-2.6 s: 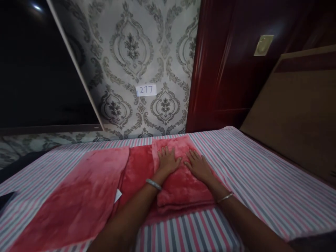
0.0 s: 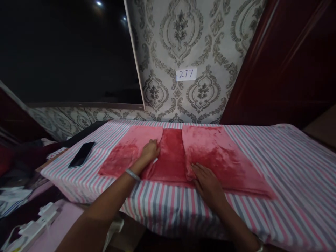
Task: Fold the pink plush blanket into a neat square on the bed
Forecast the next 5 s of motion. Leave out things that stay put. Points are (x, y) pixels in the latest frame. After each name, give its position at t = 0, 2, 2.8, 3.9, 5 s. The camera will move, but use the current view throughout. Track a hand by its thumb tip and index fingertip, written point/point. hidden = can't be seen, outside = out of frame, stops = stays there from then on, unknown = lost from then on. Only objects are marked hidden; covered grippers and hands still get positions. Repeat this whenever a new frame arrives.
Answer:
left hand: (160, 149)/(158, 143) (164, 135)/(165, 132) (171, 159)/(166, 146) (162, 179)/(166, 163) (118, 173)/(124, 165)
right hand: (196, 178)/(189, 167) (197, 177)/(190, 166) (195, 175)/(187, 166) (194, 179)/(187, 167) (163, 175)/(161, 162)

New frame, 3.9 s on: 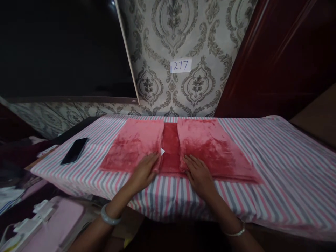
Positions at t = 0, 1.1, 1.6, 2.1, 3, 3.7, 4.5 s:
pink plush blanket: (171, 147) (171, 149) (168, 144) (166, 142) (170, 147) stops
left hand: (157, 171)/(160, 156) (112, 168)/(118, 160) (110, 169)/(115, 161) (108, 166)/(111, 162) (107, 164)/(110, 164) (104, 169)/(109, 168) (123, 161)/(132, 152)
right hand: (188, 169)/(181, 158) (158, 167)/(156, 156) (156, 155)/(152, 147) (155, 149)/(150, 150) (155, 168)/(152, 156) (159, 162)/(154, 162) (158, 166)/(154, 167)

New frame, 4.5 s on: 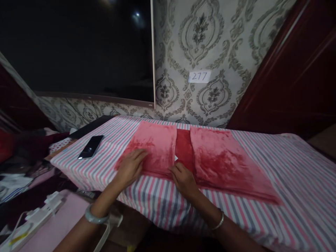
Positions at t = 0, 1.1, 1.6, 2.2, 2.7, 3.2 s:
left hand: (141, 162)/(149, 154) (173, 125)/(173, 127) (174, 127)/(173, 128) (178, 140)/(176, 134) (180, 143)/(176, 135) (182, 150)/(179, 141)
right hand: (173, 171)/(168, 171) (170, 175)/(165, 172) (170, 175)/(167, 172) (170, 174)/(166, 175) (202, 162)/(203, 150) (196, 169)/(195, 157)

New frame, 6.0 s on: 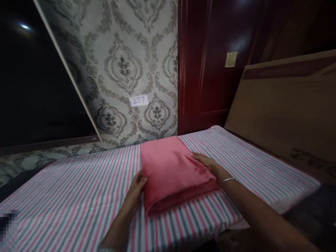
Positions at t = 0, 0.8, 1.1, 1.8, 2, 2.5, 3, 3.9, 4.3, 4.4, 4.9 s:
pink plush blanket: (172, 170) (175, 167) (177, 168) (145, 196) (145, 196) (143, 193) (147, 193) (148, 194) (148, 193) (150, 194) (153, 192)
left hand: (147, 176)/(143, 170) (151, 177)/(144, 172) (159, 177)/(150, 169) (93, 202)/(99, 193) (101, 208)/(101, 200) (118, 194)/(98, 183) (112, 184)/(112, 185) (102, 229)/(102, 227) (106, 196)/(107, 198) (111, 186)/(115, 180) (121, 164)/(116, 170)
right hand: (190, 156)/(187, 155) (196, 155)/(196, 149) (202, 162)/(199, 157) (176, 214)/(173, 192) (187, 162)/(188, 158) (174, 153)/(175, 153) (193, 191)/(192, 188) (188, 198)/(189, 196) (182, 173)/(182, 171) (176, 164)/(178, 167) (171, 156)/(173, 161)

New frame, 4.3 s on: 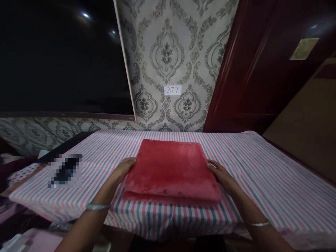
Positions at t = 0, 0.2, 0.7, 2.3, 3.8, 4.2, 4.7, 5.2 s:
left hand: (140, 160)/(140, 162) (143, 155)/(146, 152) (150, 142)/(145, 145) (151, 147)/(148, 147) (131, 184)/(131, 185) (132, 171)/(132, 176) (139, 165)/(136, 171) unknown
right hand: (206, 163)/(205, 162) (201, 154)/(200, 158) (195, 146)/(196, 152) (202, 160)/(203, 164) (218, 192)/(222, 199) (217, 182)/(214, 184) (210, 174)/(208, 178) (199, 148)/(199, 148)

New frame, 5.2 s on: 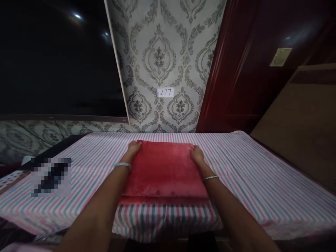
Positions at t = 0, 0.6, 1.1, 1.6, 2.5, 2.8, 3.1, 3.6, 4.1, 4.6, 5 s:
pink plush blanket: (165, 170) (165, 174) (165, 174) (165, 174) (165, 174) (165, 174) (165, 174) (166, 175) (166, 176) stops
right hand: (191, 149)/(191, 149) (186, 141)/(187, 138) (176, 149)/(177, 146) (176, 149)/(178, 145) (160, 165)/(160, 156) (151, 151)/(151, 145) (150, 154)/(151, 147) (151, 154)/(152, 148) (151, 154)/(152, 148) (155, 148)/(155, 147) (155, 150)/(156, 149)

